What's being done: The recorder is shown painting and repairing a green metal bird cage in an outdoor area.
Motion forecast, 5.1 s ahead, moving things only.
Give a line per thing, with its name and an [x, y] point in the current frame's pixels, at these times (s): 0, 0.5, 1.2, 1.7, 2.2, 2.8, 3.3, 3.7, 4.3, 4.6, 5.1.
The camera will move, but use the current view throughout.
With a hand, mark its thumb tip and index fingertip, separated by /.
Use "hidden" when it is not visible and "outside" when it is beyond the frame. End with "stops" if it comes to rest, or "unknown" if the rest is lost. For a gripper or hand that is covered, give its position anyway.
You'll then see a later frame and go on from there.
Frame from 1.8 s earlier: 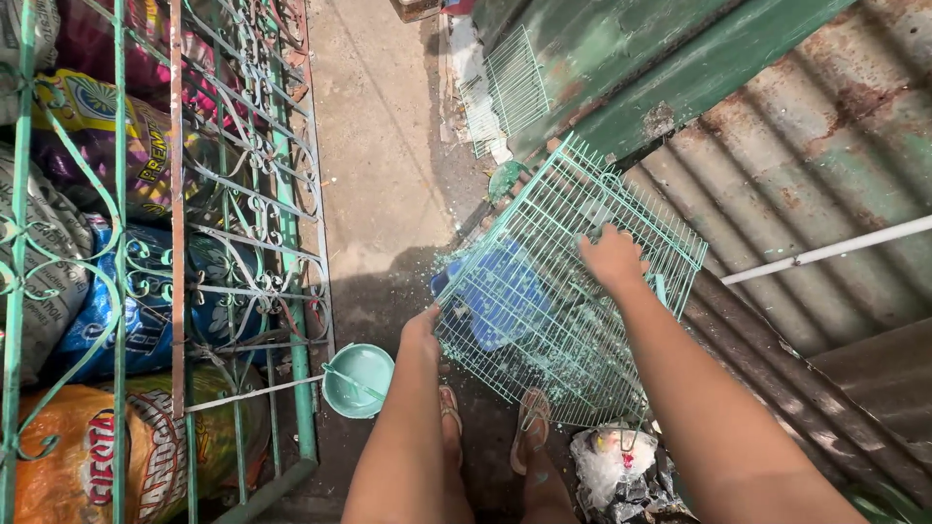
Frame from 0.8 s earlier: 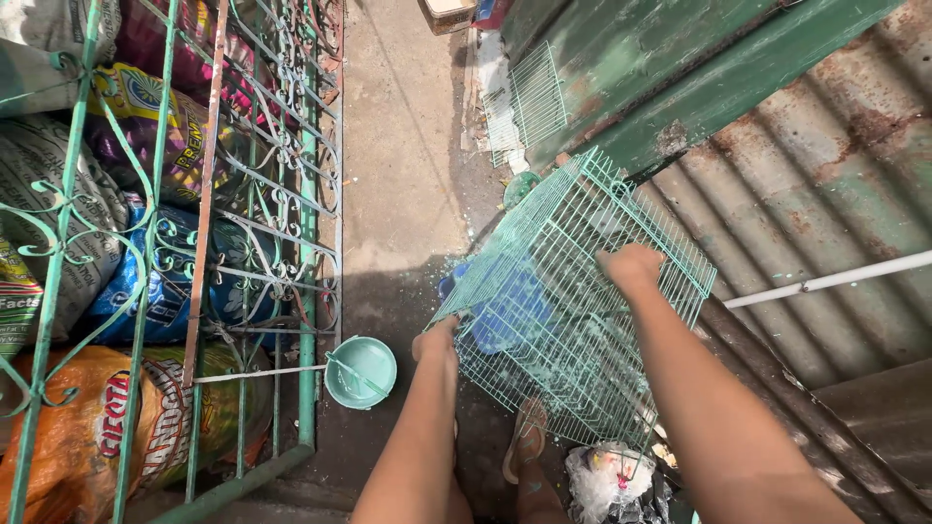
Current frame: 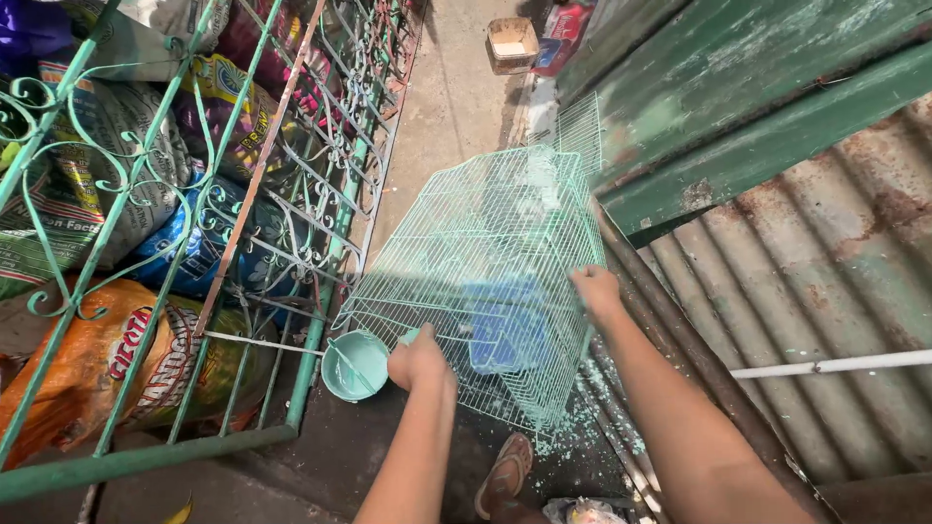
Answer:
green wire bird cage: [481, 279] [506, 290] [523, 291] [529, 310] [532, 312] [533, 319] [536, 329] [550, 339] [503, 333] [569, 300] [569, 300]
left hand: [431, 325]/[426, 333] [484, 356]/[472, 355] [510, 365]/[502, 361] [514, 404]/[506, 405] [515, 410]/[499, 410] [511, 409]/[495, 419] [508, 365]/[493, 372] [454, 341]/[450, 337] [339, 348]/[331, 336] [302, 364]/[288, 353] [294, 386]/[283, 372]
right hand: [570, 273]/[578, 284] [594, 308]/[591, 307] [594, 331]/[593, 325] [589, 351]/[590, 348] [598, 362]/[596, 349] [619, 343]/[619, 341] [646, 344]/[647, 343] [619, 351]/[626, 333] [387, 385]/[389, 364] [354, 407]/[355, 387] [360, 383]/[361, 370]

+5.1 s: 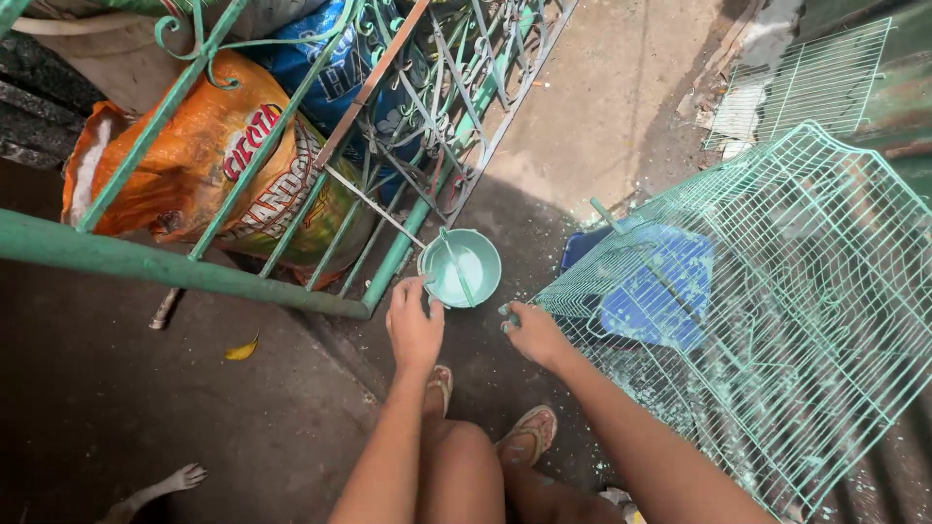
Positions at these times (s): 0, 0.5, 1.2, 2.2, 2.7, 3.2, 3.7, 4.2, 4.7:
green wire bird cage: [750, 298] [750, 298] [750, 298] [750, 298] [750, 298] [750, 298] [750, 298] [807, 348] [790, 344]
paint-covered toothbrush: [459, 271] [459, 271] [464, 280] [489, 308] [502, 324] [505, 328] [530, 332] [624, 385] [655, 326]
left hand: [435, 301]/[426, 278] [446, 254]/[434, 236] [463, 215]/[460, 197] [546, 248]/[554, 234] [569, 243]/[581, 232] [599, 256]/[612, 241] [601, 258]/[615, 241] [606, 264]/[618, 246] [613, 266]/[625, 248]
right hand: [505, 324]/[507, 308] [468, 303]/[472, 290] [465, 296]/[478, 300] [492, 310]/[492, 307] [541, 358]/[529, 328] [529, 363]/[520, 331] [554, 361]/[549, 345] [647, 417]/[635, 403] [654, 356]/[655, 341]

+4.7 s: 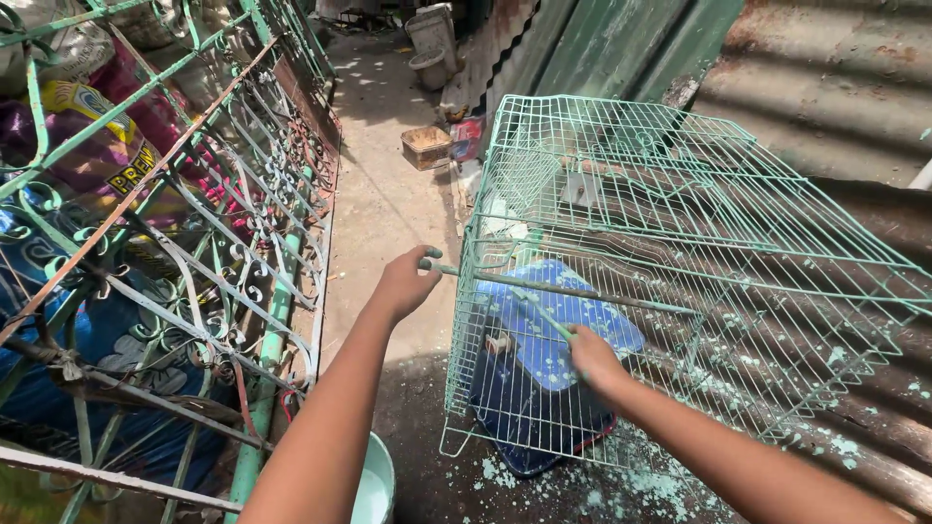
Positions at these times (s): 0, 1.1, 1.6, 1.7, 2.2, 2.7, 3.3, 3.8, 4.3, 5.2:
green wire bird cage: [663, 277] [652, 271] [652, 274] [652, 273] [646, 271] [642, 270] [645, 270] [656, 275] [657, 274] [643, 273]
paint-covered toothbrush: [548, 317] [518, 272] [521, 275] [519, 278] [516, 277] [513, 287] [511, 294] [518, 291] [527, 277] [525, 279]
left hand: [439, 273]/[436, 254] [428, 265]/[423, 246] [428, 265]/[423, 247] [429, 265]/[424, 246] [428, 261]/[424, 245] [429, 257]/[423, 245] stops
right hand: [574, 339]/[564, 332] [527, 291]/[524, 275] [530, 292]/[525, 274] [531, 295]/[522, 275] [532, 300]/[523, 275] [529, 307]/[528, 302] [531, 311]/[526, 296] [540, 309]/[537, 300] [542, 292]/[535, 275] [539, 293]/[531, 278]

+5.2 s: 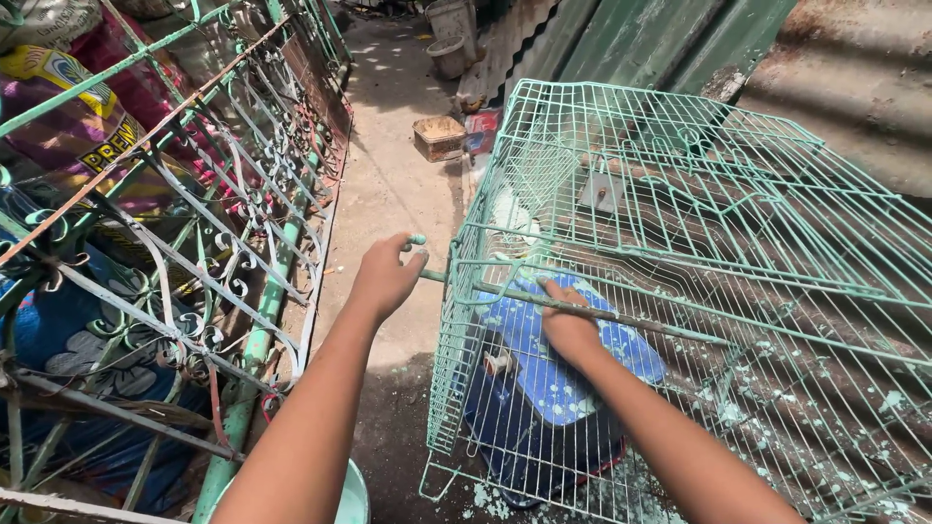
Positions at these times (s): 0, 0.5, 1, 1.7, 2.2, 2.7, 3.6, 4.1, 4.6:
paint-covered toothbrush: [534, 287] [550, 285] [545, 283] [549, 286] [549, 300] [543, 308] [557, 304] [567, 280] [543, 288]
right hand: [549, 304]/[541, 285] [569, 303]/[559, 283] [570, 299]/[559, 284] [563, 295]/[557, 284] [569, 307]/[564, 293] [568, 320]/[554, 301] [584, 323]/[576, 308] [585, 298]/[577, 280] [569, 305]/[555, 287]

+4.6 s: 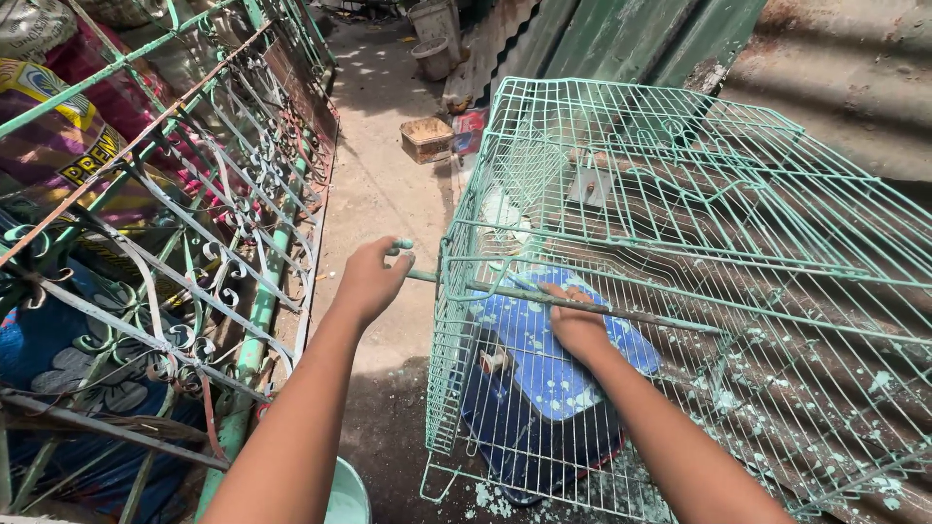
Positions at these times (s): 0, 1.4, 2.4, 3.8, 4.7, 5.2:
paint-covered toothbrush: [532, 288] [549, 281] [557, 272] [563, 270] [570, 274] [577, 269]
right hand: [558, 305]/[544, 287] [574, 299]/[564, 281] [572, 294]/[572, 277] [583, 296]/[579, 271] [590, 302]/[583, 274] [597, 293]/[598, 275]

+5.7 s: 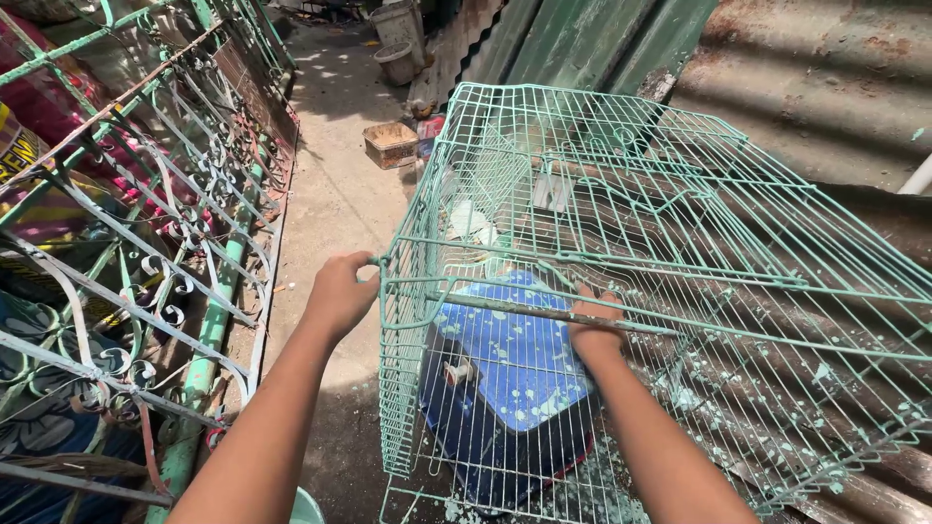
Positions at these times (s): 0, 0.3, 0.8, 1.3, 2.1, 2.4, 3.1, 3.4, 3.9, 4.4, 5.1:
paint-covered toothbrush: [561, 281] [556, 279] [569, 281] [567, 282] [587, 287] [564, 290] [568, 283] [546, 279] [557, 274] [549, 270] [559, 274]
right hand: [579, 304]/[580, 285] [576, 306]/[577, 285] [588, 310]/[588, 286] [589, 311]/[586, 292] [607, 318]/[610, 301] [583, 315]/[579, 293] [589, 307]/[592, 287] [563, 293]/[561, 276] [579, 293]/[575, 277] [566, 285]/[564, 270] [580, 287]/[578, 277]

